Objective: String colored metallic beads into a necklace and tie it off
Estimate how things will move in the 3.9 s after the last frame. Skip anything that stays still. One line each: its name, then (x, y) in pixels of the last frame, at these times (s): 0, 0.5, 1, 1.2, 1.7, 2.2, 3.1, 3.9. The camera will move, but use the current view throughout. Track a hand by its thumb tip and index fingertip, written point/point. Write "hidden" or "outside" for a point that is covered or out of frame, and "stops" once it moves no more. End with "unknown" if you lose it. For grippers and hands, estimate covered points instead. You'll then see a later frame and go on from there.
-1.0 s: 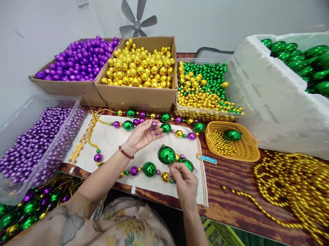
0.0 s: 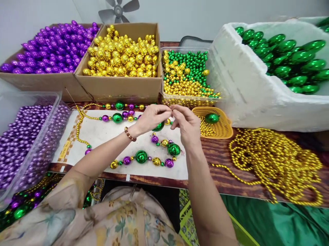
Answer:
large green bead: (158, 126) (154, 131) (146, 140) (150, 141) (158, 143) (159, 142) (162, 143) (164, 141)
long threading needle: (178, 108) (201, 93) (213, 76) (255, 45) (255, 84) (207, 60) hidden hidden
multicolored bead necklace strand: (141, 156) (141, 156) (142, 157) (141, 156) (141, 159) (141, 157) (137, 164) (140, 160)
left hand: (171, 112)/(169, 121) (166, 120)/(163, 127) (153, 131)/(154, 133) (153, 131)/(154, 132) (158, 135)/(158, 137) (151, 138)/(152, 139) (163, 141)/(164, 141) (145, 141)/(147, 137)
right hand: (172, 112)/(171, 112) (178, 105)/(176, 110) (196, 97)/(192, 104) (227, 83)/(216, 93) (238, 100)/(228, 107) (192, 98)/(188, 103) unknown

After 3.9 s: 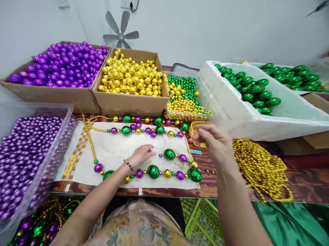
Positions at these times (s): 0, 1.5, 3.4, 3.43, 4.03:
left hand: (154, 153)/(154, 149) (160, 155)/(160, 155) unknown
right hand: (198, 129)/(194, 128) (205, 131)/(201, 129) (193, 149)/(189, 147) (193, 149)/(189, 147) (197, 151)/(193, 149)

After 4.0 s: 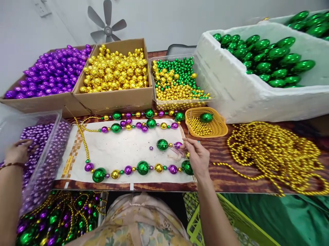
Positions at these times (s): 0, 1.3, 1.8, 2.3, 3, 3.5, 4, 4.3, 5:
long threading needle: (188, 135) (183, 145) (185, 145) (186, 144) (181, 149) (173, 149) (163, 118) (166, 132) (172, 160)
handful of small green beads: hidden hidden hidden (199, 65) (164, 129) (160, 136) (158, 137) stops
right hand: (186, 142)/(183, 140) (193, 146)/(185, 144) unknown

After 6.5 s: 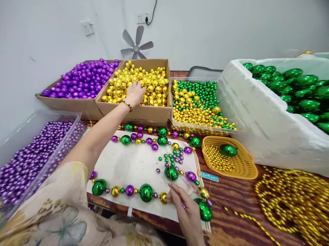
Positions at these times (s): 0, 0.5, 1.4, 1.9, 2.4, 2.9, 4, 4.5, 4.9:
long threading needle: (171, 175) (166, 175) (154, 167) (152, 168) (150, 167) (150, 168) (175, 169) (162, 165) (153, 164)
medium gold bead: hidden (144, 105) (145, 143) (145, 143) (143, 144) (143, 144) (173, 178) (163, 176) (155, 176)
small green bead: (160, 159) (160, 159) (160, 159) (160, 159) (160, 159) (160, 159) (160, 159) (151, 149) (143, 146)
left hand: (141, 96)/(144, 94) (143, 104)/(145, 99) (142, 140)/(143, 141) (143, 142)/(144, 139) (141, 141)/(141, 142) (141, 142)/(141, 141) (155, 159)/(159, 159) (151, 149)/(152, 147) (142, 144)/(143, 145)
right hand: (172, 191)/(167, 187) (166, 188)/(161, 184) (159, 188)/(153, 182) (157, 188)/(152, 183) (155, 188)/(150, 183) (155, 188)/(150, 183) (171, 187)/(167, 190) (163, 187)/(159, 185) (158, 188)/(154, 186)

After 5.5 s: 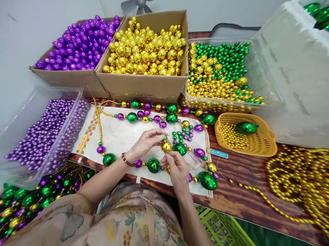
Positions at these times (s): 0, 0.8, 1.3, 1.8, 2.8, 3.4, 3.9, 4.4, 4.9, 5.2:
long threading needle: (163, 132) (174, 135) (178, 136) (168, 136) (157, 137) (157, 136) (157, 134) (158, 132) (163, 132) (164, 132)
medium gold bead: (167, 146) (174, 151) (177, 153) (171, 152) (162, 152) (162, 151) (162, 148) (162, 143) (166, 144) (170, 151)
small green bead: (165, 138) (174, 144) (177, 145) (169, 143) (159, 142) (159, 142) (159, 138) (159, 134) (163, 135) (168, 145)
medium purple bead: (163, 125) (163, 125) (163, 122) (152, 123) (151, 117) (151, 118) (154, 123) (156, 126) (162, 127) (166, 137)
left hand: (165, 134)/(166, 134) (154, 127)/(156, 127) (164, 130)/(166, 127) (151, 122)/(150, 119) (148, 117)/(149, 115) (150, 118)/(150, 113) (155, 125)/(154, 117) (156, 126)/(158, 122) (160, 123)/(164, 120) (190, 108)/(192, 110)
right hand: (166, 154)/(164, 156) (173, 155)/(170, 158) (176, 158)/(173, 162) (172, 159)/(170, 162) (164, 160)/(163, 162) (164, 158)/(163, 161) (163, 153)/(162, 157) (163, 152)/(162, 152) (166, 150)/(165, 153) (172, 155)/(169, 158)

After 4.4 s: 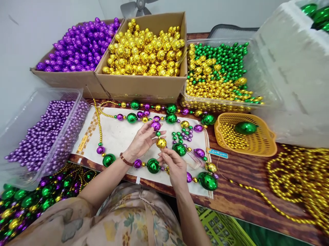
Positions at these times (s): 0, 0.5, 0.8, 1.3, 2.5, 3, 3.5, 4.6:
long threading needle: (158, 132) (163, 132) (163, 132) (165, 132) (151, 125) (149, 126) (148, 127) (147, 128)
medium gold bead: (161, 143) (165, 144) (170, 151) (175, 154) (164, 148) (163, 148) stops
small green bead: (158, 134) (163, 135) (168, 145) (173, 148) (159, 140) (158, 139) stops
medium purple bead: (156, 126) (161, 127) (165, 137) (169, 141) (155, 133) (154, 133) (152, 134) (152, 133)
small gold bead: hidden hidden hidden hidden (145, 116) (142, 118) (140, 118) (140, 120)
left hand: (155, 127)/(157, 122) (160, 123)/(164, 120) (189, 108)/(191, 110) (198, 88)/(199, 92) (144, 114)/(149, 113) (142, 115)/(145, 115) (141, 114)/(144, 116) (139, 116)/(143, 118)
right hand: (163, 152)/(162, 152) (165, 150)/(165, 153) (171, 155)/(169, 158) (178, 158)/(175, 162) (166, 154)/(165, 156) (166, 154)/(165, 157) (165, 153)/(164, 156) (163, 152)/(163, 155)

